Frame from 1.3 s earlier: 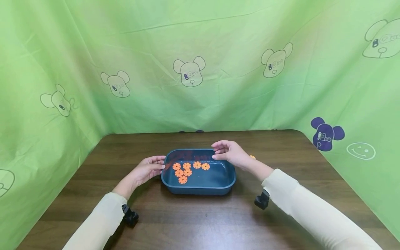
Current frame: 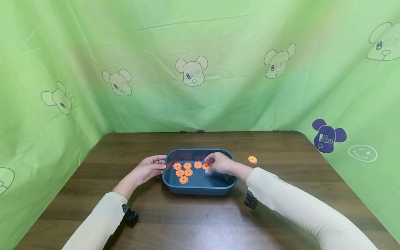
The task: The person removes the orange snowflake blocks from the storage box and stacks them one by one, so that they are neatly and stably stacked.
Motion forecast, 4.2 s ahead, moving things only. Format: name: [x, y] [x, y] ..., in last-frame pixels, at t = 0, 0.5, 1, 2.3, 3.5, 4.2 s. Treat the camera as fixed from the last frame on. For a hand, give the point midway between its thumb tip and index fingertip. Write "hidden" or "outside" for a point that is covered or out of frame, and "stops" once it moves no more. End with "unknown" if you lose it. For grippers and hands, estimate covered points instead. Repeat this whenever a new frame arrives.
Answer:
orange snowflake block: [206, 167] [206, 169] [204, 173] [203, 172] [209, 157] [221, 149]
right hand: [215, 166] [214, 169] [213, 173] [210, 174] [218, 156] [231, 149]

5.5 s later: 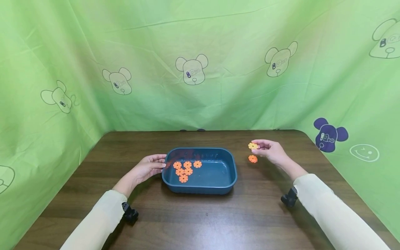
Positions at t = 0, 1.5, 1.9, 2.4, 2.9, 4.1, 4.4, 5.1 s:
orange snowflake block: [253, 146] [253, 157] stops
right hand: [263, 147] [263, 158] [263, 159] [262, 159] [264, 154] [231, 149] [221, 152] [210, 159]

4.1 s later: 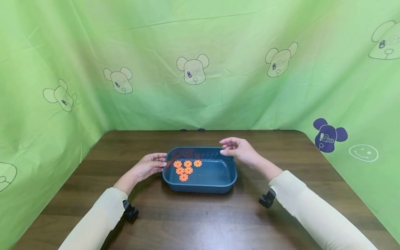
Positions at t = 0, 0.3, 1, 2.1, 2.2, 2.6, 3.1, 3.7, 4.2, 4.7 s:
right hand: [232, 148] [221, 151] [211, 159] [208, 167] [208, 168] [209, 170] [209, 170] [209, 171] [209, 171] [208, 167]

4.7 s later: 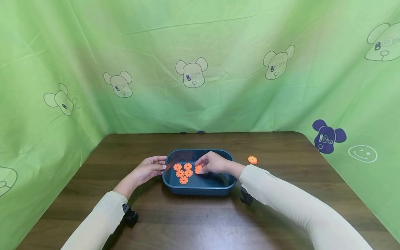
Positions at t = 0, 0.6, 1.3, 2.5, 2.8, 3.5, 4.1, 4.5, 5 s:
orange snowflake block: [198, 169] [202, 163] [212, 154] [244, 147] [249, 149] [252, 155] [252, 158] stops
right hand: [208, 169] [212, 161] [223, 154] [255, 148] [261, 150] [264, 156] [264, 159] stops

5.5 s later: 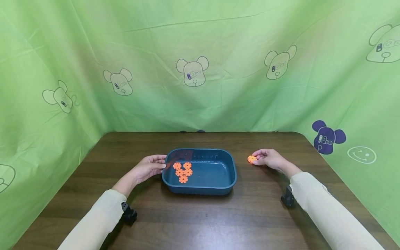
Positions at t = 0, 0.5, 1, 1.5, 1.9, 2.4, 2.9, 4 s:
right hand: [263, 159] [265, 156] [261, 149] [242, 146] [222, 153] [203, 163] [198, 168] [198, 174]

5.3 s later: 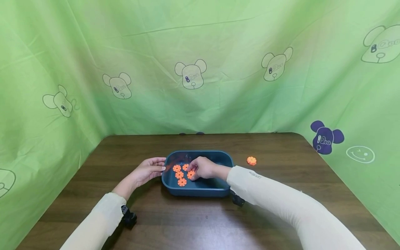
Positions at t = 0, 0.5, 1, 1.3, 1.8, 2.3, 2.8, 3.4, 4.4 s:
orange snowflake block: [191, 175] [195, 172] [200, 170] [204, 165] [211, 158] [222, 150] [237, 149] [249, 152] [251, 158]
right hand: [199, 175] [203, 173] [209, 170] [214, 164] [222, 158] [233, 151] [248, 150] [260, 153] [263, 159]

